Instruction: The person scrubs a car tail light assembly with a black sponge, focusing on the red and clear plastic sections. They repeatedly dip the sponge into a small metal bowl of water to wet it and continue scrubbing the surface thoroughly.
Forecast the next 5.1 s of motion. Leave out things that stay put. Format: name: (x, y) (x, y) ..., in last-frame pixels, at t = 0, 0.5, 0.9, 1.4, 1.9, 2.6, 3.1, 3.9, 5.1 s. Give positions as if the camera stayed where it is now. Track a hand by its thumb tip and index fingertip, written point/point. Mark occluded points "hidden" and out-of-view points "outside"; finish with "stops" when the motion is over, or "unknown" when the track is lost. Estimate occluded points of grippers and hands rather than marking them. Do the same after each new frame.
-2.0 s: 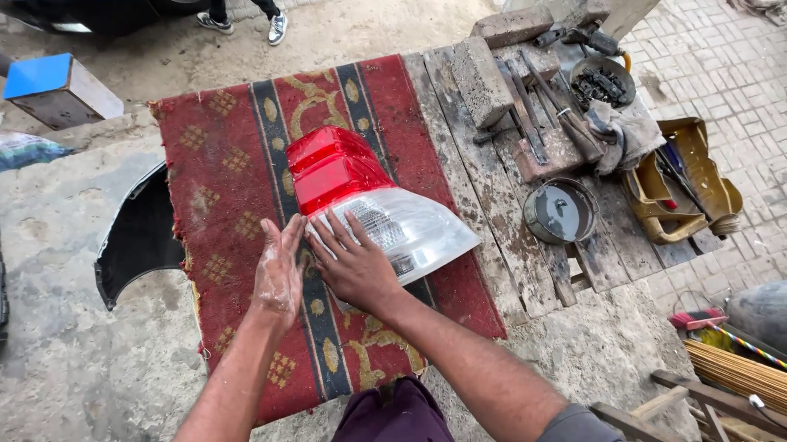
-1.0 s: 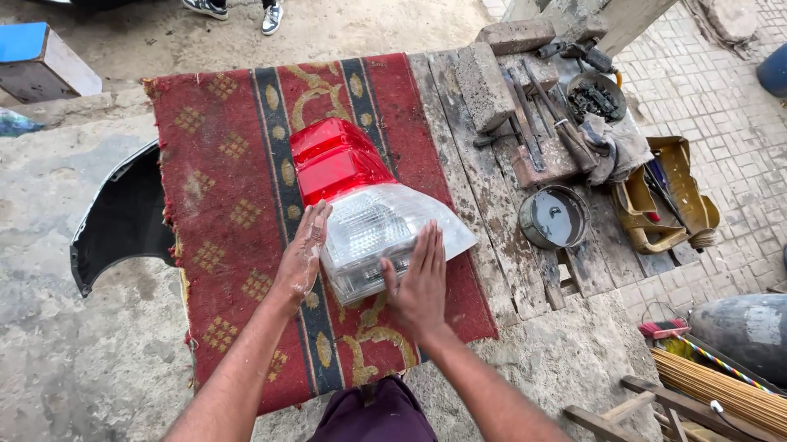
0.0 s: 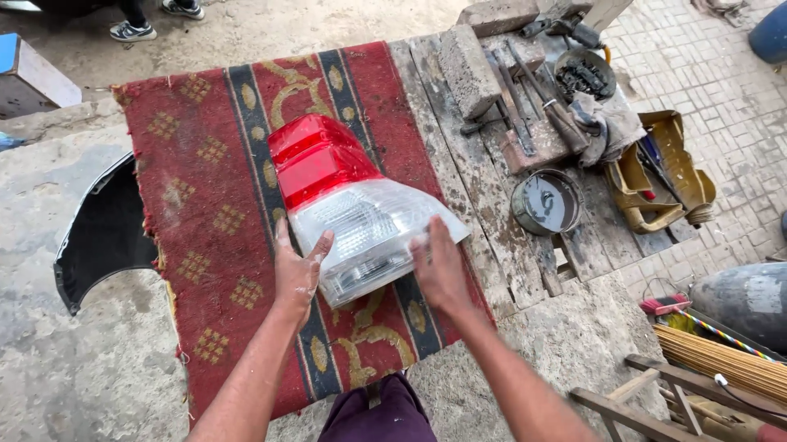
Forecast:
red and clear car tail light: (353, 203) (353, 206) (381, 176) (385, 205) (387, 214) (376, 201) (376, 198) (376, 197) (367, 222)
left hand: (338, 231)/(285, 217) (320, 199)/(325, 207) (383, 242)/(363, 191) (353, 208)/(307, 145) (386, 165)/(360, 150) (370, 142)/(347, 152) (357, 141)/(334, 151) (336, 139)/(311, 159) (333, 160)/(329, 171)
right hand: (410, 236)/(429, 217) (424, 236)/(438, 220) (407, 122)/(422, 114) (387, 138)/(447, 83) (402, 157)/(421, 105) (419, 175)/(417, 155) (419, 178)/(422, 159) (415, 195)/(399, 165) (371, 166)/(379, 121)

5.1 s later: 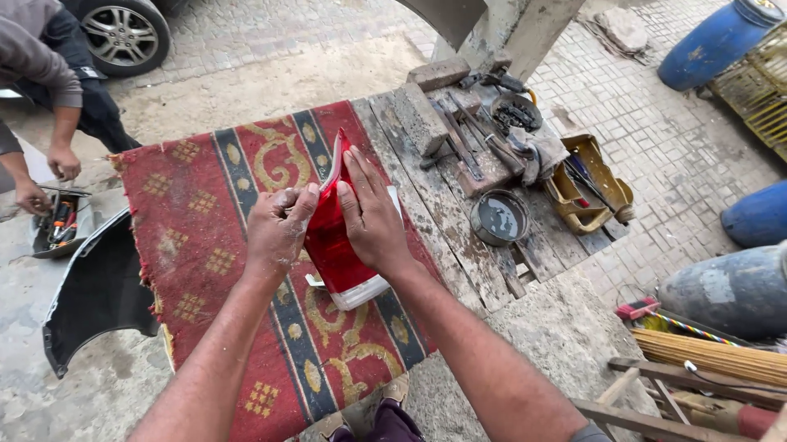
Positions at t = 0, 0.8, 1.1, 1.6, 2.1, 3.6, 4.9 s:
red and clear car tail light: (342, 236) (348, 226) (344, 224) (400, 200) (447, 171) (431, 167) (433, 139)
left hand: (310, 189)/(307, 199) (319, 186)/(317, 207) (330, 191)/(327, 188) (418, 155)/(398, 153) (484, 97)/(450, 121) (424, 32)/(392, 79) (383, 5)/(380, 69)
right hand: (340, 188)/(343, 155) (349, 191)/(353, 156) (351, 190)/(355, 156) (431, 153)/(436, 125) (492, 102)/(484, 90) (444, 83)/(448, 45) (442, 121)/(435, 81)

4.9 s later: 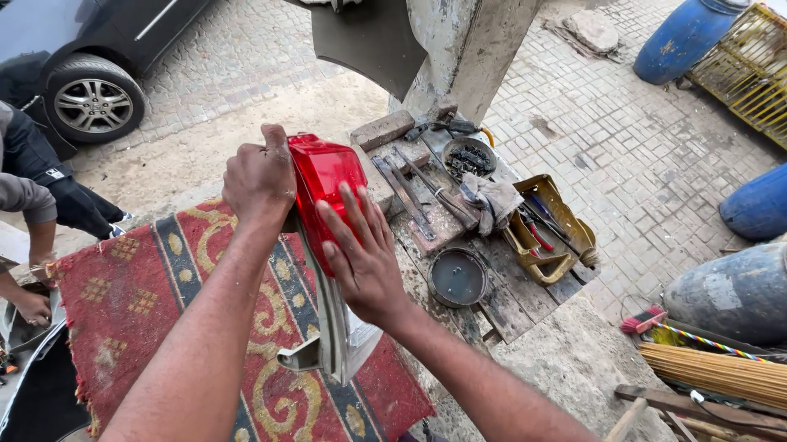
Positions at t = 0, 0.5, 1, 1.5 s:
red and clear car tail light: (334, 252) (340, 248) (355, 257) (357, 263)
left hand: (264, 122)/(280, 176) (280, 126)/(283, 184) (296, 133)/(295, 190) (305, 146)/(296, 199)
right hand: (329, 244)/(318, 203) (320, 239)/(321, 196) (318, 216)/(310, 171) (331, 233)/(328, 189)

